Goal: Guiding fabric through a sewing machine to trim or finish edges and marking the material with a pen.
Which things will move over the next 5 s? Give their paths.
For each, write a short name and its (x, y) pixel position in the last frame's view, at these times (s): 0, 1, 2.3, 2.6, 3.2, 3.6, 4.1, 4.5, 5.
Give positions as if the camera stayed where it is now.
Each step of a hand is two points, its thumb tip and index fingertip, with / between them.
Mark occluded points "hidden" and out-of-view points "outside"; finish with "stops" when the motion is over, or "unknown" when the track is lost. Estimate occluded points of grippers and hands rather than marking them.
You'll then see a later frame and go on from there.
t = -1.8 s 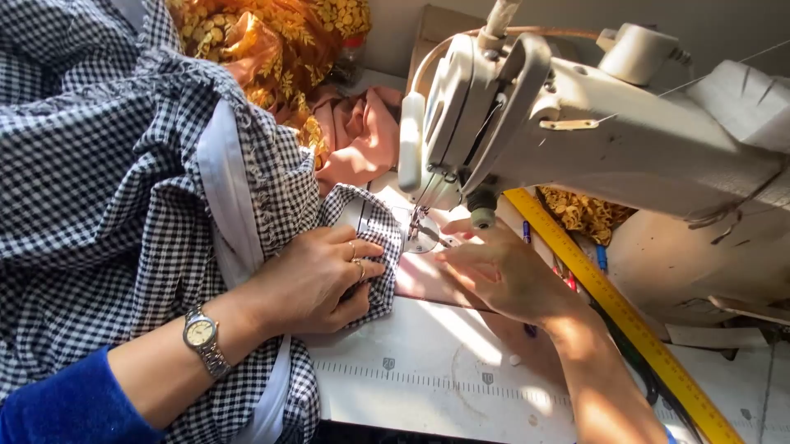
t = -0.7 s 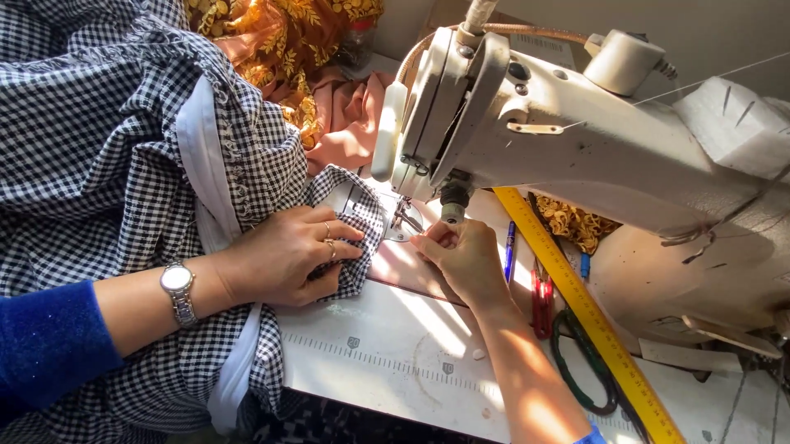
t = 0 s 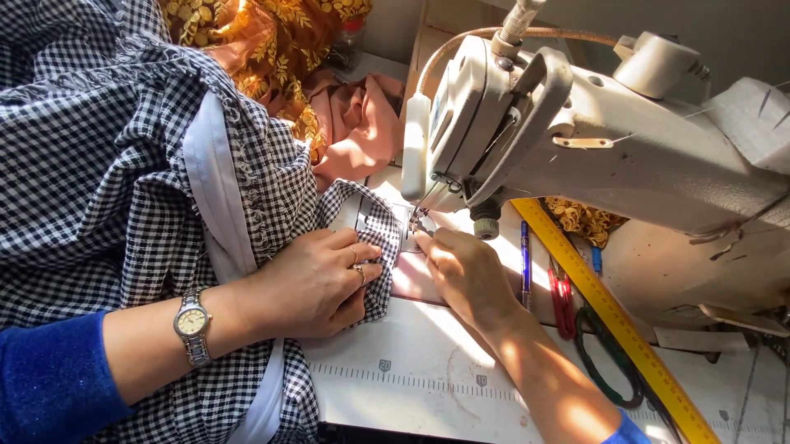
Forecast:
black-and-white gingham garment: (167, 203) (177, 218) (197, 218) (198, 218) (201, 217) (202, 215) (208, 216) stops
left hand: (362, 292)/(358, 282) (365, 302)/(360, 293) (367, 300)/(381, 274) (367, 300)/(385, 272) (370, 301)/(392, 264) (366, 295)/(385, 270) (370, 299)/(391, 269) (397, 331)/(365, 305) (382, 318)/(359, 311)
right hand: (423, 254)/(428, 257) (423, 267)/(396, 260) (425, 272)/(402, 265) (432, 266)/(407, 261) (427, 281)/(398, 265) (429, 280)/(401, 261) (409, 274)/(395, 254) (427, 272)/(405, 267) (422, 275)/(408, 267)

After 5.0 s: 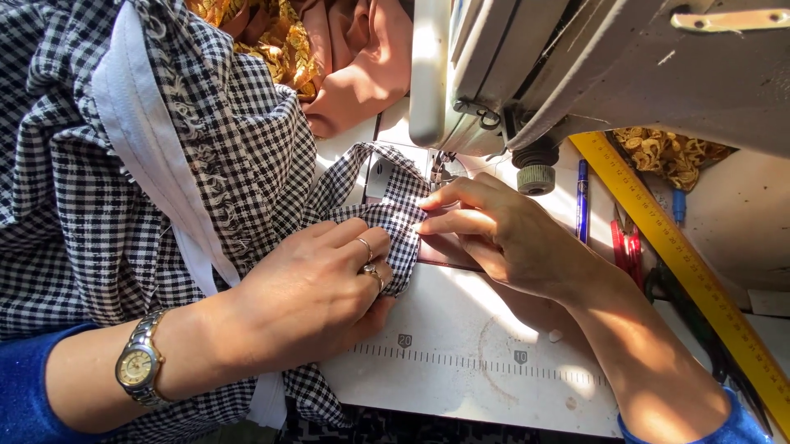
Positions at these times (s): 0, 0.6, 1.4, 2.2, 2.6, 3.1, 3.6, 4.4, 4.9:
left hand: (394, 298)/(366, 289) (396, 300)/(405, 242) (396, 274)/(396, 267) (385, 297)/(391, 271) (381, 303)/(391, 274) (376, 311)/(393, 272) (374, 314)/(391, 275) stops
right hand: (445, 242)/(426, 234) (450, 239)/(423, 233) (446, 237)/(423, 233) (443, 241)/(423, 234) (459, 233)/(419, 218) (454, 248)/(430, 248) (459, 250)/(426, 236) (459, 252)/(440, 253) (451, 254)/(421, 234)

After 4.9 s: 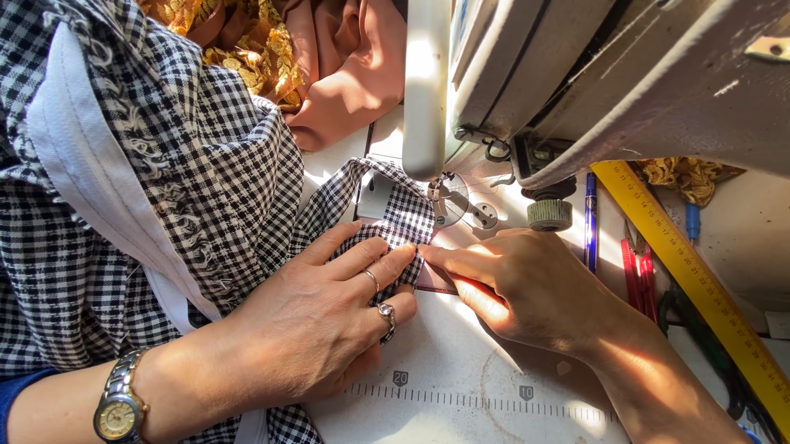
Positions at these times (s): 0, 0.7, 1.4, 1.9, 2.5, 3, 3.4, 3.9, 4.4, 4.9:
black-and-white gingham garment: (142, 210) (137, 216) (138, 217) (135, 220) (26, 250) (15, 252) (32, 414) (87, 433) outside outside
left hand: (374, 348)/(395, 307) (381, 343)/(403, 303) (379, 354)/(401, 306) (379, 353)/(404, 306) (402, 390)/(396, 317) (227, 369)/(233, 352) (227, 283)/(279, 240) (109, 341)/(123, 347) (95, 354)/(70, 417) (66, 387)/(124, 401)
right hand: (459, 278)/(426, 257) (468, 280)/(427, 259) (475, 255)/(435, 238) (451, 264)/(418, 240) (465, 308)/(410, 280) (470, 315)/(408, 302) (472, 316)/(412, 301) (466, 317)/(412, 301) (458, 321)/(417, 297) (460, 311)/(421, 290)

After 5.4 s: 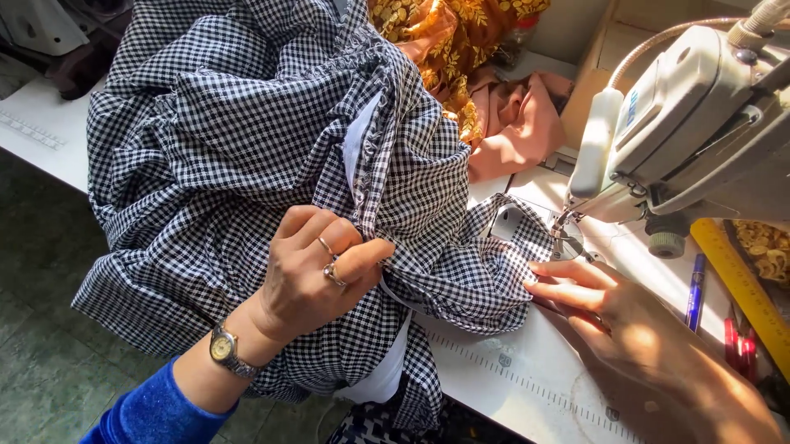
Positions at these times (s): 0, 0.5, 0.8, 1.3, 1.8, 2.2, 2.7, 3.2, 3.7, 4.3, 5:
black-and-white gingham garment: (278, 191) (273, 179) (266, 177) (263, 173) (275, 185) (297, 207) (295, 190) (299, 221) (276, 202) (306, 190) (289, 261)
left hand: (374, 242)/(389, 249) (389, 230)/(350, 206) (368, 201)/(353, 177) (362, 199)/(391, 183) (418, 274)/(437, 215) (260, 58)/(268, 38) (355, 87)/(366, 73) outside (317, 380)/(322, 375) outside (228, 236)/(271, 253)
right hand: (551, 316)/(524, 292) (554, 314)/(521, 293) (557, 312)/(523, 292) (556, 312)/(523, 288) (558, 315)/(523, 288) (544, 326)/(529, 286) (561, 312)/(529, 299) (566, 314)/(526, 291) (540, 326)/(533, 277) (529, 318)/(543, 271) (559, 313)/(528, 297)

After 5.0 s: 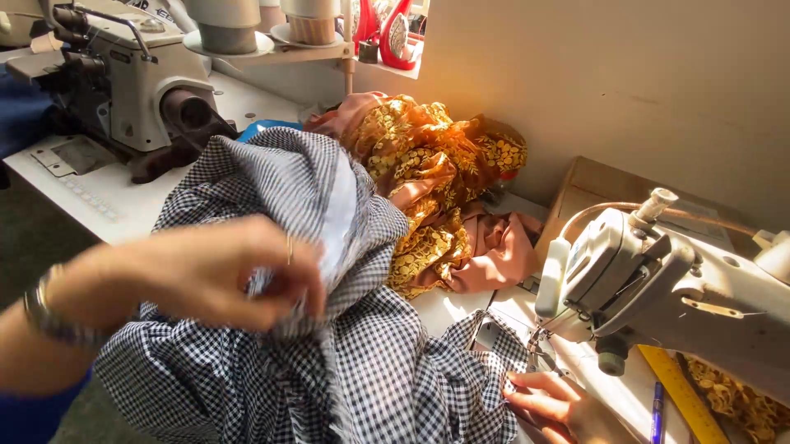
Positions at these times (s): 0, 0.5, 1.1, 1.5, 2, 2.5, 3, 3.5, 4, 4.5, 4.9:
black-and-white gingham garment: (309, 339) (293, 312) (300, 267) (306, 371) (292, 373) (291, 387) (232, 389) (249, 289) (347, 294) (340, 301) (348, 307)
left hand: (291, 310)/(318, 326) (297, 149)/(314, 148) outside/(344, 13) (278, 351)/(306, 373) (318, 317)/(266, 215) (281, 302)/(283, 271) (200, 255)/(206, 265) (256, 238)/(261, 238) (323, 208)/(331, 201) (340, 163)/(362, 142) (427, 133)/(443, 141)
right hand: (533, 421)/(505, 402) (523, 428)/(554, 344) (533, 426)/(506, 401) (533, 417)/(505, 402) (537, 421)/(504, 403) (542, 435)/(509, 402) (544, 425)/(515, 402) (545, 423)/(514, 402) (554, 432)/(518, 399) (537, 424)/(508, 410) (535, 433)/(507, 409)

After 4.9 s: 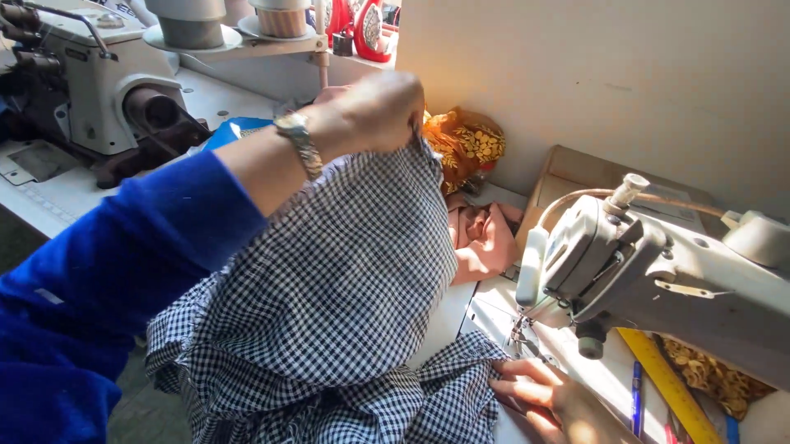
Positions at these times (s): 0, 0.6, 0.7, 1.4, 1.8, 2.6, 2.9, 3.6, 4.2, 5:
black-and-white gingham garment: (327, 302) (328, 325) (321, 340) (309, 325) (315, 323) (321, 339) (325, 341) (326, 283) (298, 373) (306, 327)
left hand: (398, 122)/(415, 130) (297, 316)/(307, 292) (328, 322)/(287, 289) (336, 190)/(374, 197) (388, 129)/(374, 140) (379, 204)/(341, 247) (430, 312)/(430, 275) (376, 360)/(391, 346) (387, 336)/(416, 306) (430, 265)/(435, 237)
right hand: (519, 415)/(492, 393) (517, 411)/(491, 389) (534, 408)/(498, 386) (542, 412)/(498, 383) (530, 407)/(495, 385) (505, 413)/(486, 391) (518, 419)/(494, 390) (533, 407)/(493, 380) (531, 413)/(492, 385) (518, 409)/(492, 393)

